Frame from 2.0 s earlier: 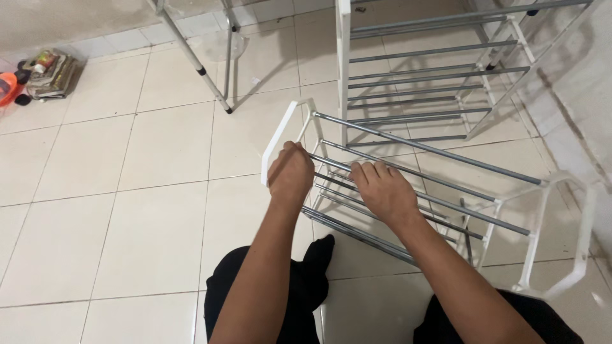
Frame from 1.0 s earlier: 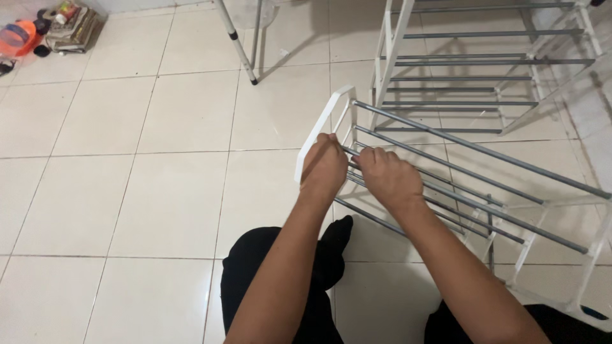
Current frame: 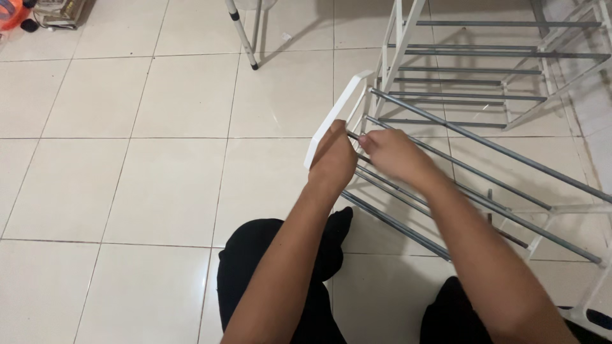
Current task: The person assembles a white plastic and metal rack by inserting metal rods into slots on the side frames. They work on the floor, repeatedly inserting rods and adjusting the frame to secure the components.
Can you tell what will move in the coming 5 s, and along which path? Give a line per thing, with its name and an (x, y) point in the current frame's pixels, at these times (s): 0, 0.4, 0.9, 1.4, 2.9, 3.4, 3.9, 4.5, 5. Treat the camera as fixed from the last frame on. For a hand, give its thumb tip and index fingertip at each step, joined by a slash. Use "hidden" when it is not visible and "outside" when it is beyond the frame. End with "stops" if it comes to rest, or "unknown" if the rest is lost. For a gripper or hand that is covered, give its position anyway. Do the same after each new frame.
gray metal rod: (467, 194) (468, 197) (470, 196) (468, 205) (471, 198) (474, 200) (477, 200) (478, 197) (482, 199)
right hand: (360, 138)/(371, 153) (358, 143)/(366, 139) (357, 128)/(361, 146) (360, 134)/(362, 143) (363, 138)/(363, 135) (356, 128)/(355, 134) (367, 134)/(373, 136) (363, 123)/(362, 141) (374, 139)/(375, 136)

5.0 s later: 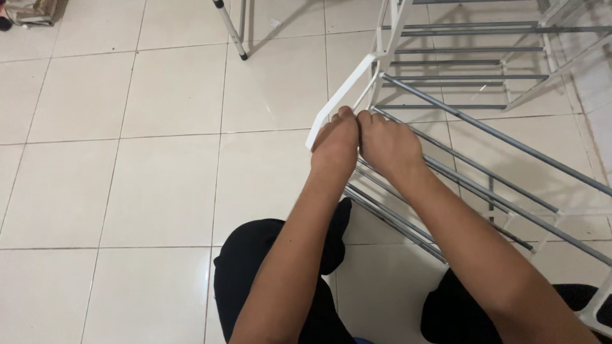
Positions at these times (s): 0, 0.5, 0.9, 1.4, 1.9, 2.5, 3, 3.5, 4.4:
white plastic and metal rack: (469, 186) (469, 190) (467, 191) (468, 189) (463, 183) (448, 182) (413, 158) (400, 147) (378, 148)
gray metal rod: (480, 189) (479, 192) (479, 191) (481, 194) (461, 173) (446, 172) (411, 138) (404, 137) (369, 152)
left hand: (346, 132)/(344, 124) (346, 129)/(348, 120) (342, 137)/(345, 121) (342, 131)/(341, 117) (340, 123)/(339, 114) (325, 139)/(328, 101) (349, 140)/(342, 100) (471, 174)/(467, 154) (498, 146)/(469, 147)
right hand: (369, 133)/(370, 129) (363, 119)/(367, 134) (363, 124)/(364, 125) (357, 112)/(367, 136) (374, 133)/(384, 120) (471, 194)/(486, 201) (453, 162)/(464, 152) (480, 187)/(520, 164) (500, 158)/(521, 133)

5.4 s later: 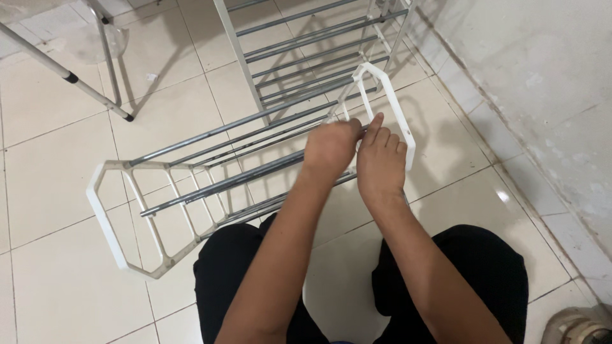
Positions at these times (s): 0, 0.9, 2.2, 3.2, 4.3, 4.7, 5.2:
gray metal rod: (260, 171) (258, 168) (248, 167) (249, 167) (251, 172) (251, 176) (252, 180)
left hand: (360, 132)/(353, 135) (365, 132)/(353, 137) (349, 131)/(345, 134) (349, 127)/(341, 125) (342, 131)/(339, 128) (336, 135)/(336, 138) (341, 136)/(339, 132)
right hand: (373, 148)/(382, 115) (371, 137)/(384, 119) (371, 141)/(373, 113) (364, 138)/(369, 108) stops

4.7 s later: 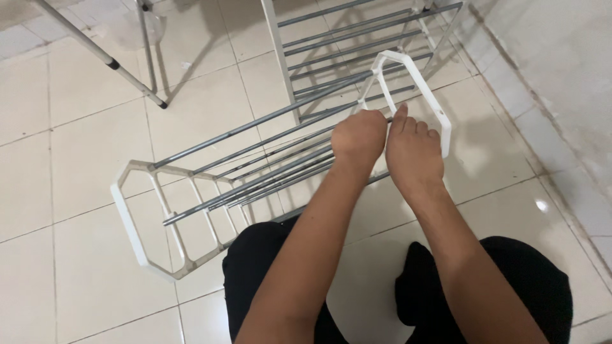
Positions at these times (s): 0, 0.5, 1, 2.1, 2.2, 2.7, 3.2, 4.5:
white plastic and metal rack: (287, 162) (287, 164) (283, 165) (286, 162) (287, 164) (280, 164) (280, 159) (262, 141)
gray metal rod: (282, 169) (283, 173) (282, 172) (280, 167) (282, 169) (272, 171) (268, 175) (454, 184)
left hand: (372, 131)/(372, 134) (377, 132)/(376, 128) (388, 124)/(376, 131) (391, 124)/(380, 121) (384, 130)/(384, 124) (391, 126)/(371, 143) (357, 148)/(363, 138) (404, 193)/(385, 186)
right hand: (402, 137)/(408, 106) (400, 138)/(408, 106) (400, 135)/(409, 106) (397, 132)/(408, 113) (400, 138)/(403, 128) (399, 140)/(400, 132) (398, 132)/(405, 105) (555, 193)/(568, 190)

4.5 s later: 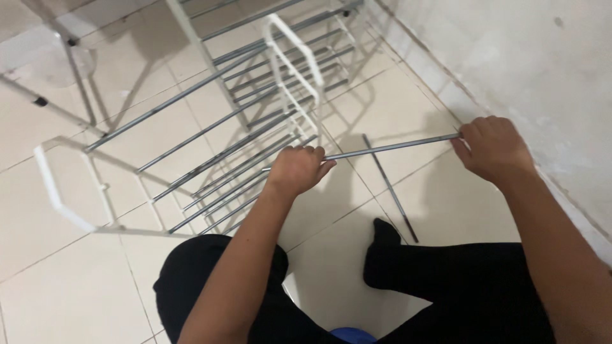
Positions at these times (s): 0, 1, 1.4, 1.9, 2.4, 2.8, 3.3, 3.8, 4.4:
white plastic and metal rack: (206, 143) (206, 143) (206, 143) (206, 143) (206, 143) (257, 142) (263, 149) (275, 153) (290, 164)
gray metal rod: (378, 150) (404, 165) (400, 170) (379, 157) stops
left hand: (333, 164)/(316, 161) (370, 180)/(369, 168) (369, 180)/(370, 172) (379, 177)/(370, 169) (306, 176)/(299, 158) (211, 171)/(208, 174) (140, 167)/(132, 170) (124, 175)/(91, 172) (64, 180)/(94, 173)
right hand: (454, 141)/(465, 137) (413, 179)/(416, 182) (408, 182)/(412, 184) (398, 154)/(400, 153) (328, 148)/(329, 137) (255, 157)/(261, 153) (213, 130)/(206, 110) (211, 136)/(194, 106) (220, 160)/(213, 139)

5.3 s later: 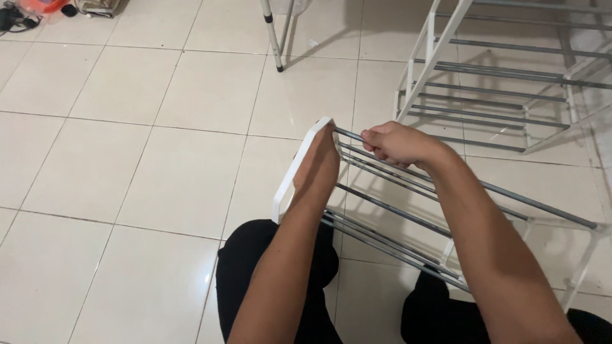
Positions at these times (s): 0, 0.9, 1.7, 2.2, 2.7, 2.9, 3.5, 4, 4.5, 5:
white plastic and metal rack: (421, 210) (424, 211) (426, 214) (428, 216) (429, 213) (429, 213) (427, 212) (436, 217) (437, 216) (432, 211)
left hand: (330, 130)/(331, 126) (328, 123)/(333, 123) (329, 123)/(334, 120) (332, 129)/(342, 132) (331, 118)/(338, 132) (326, 120)/(339, 128) (329, 124)/(331, 115) (331, 126)/(334, 118) (332, 124)/(335, 118) (329, 123)/(335, 113)
right hand: (360, 132)/(368, 151) (351, 126)/(360, 142) (345, 126)/(351, 135) (344, 122)/(346, 138) (346, 128)/(352, 130) (347, 125)/(353, 132) (341, 132)/(355, 133) (350, 124)/(360, 137) (344, 127)/(357, 147) (347, 134)/(355, 139)

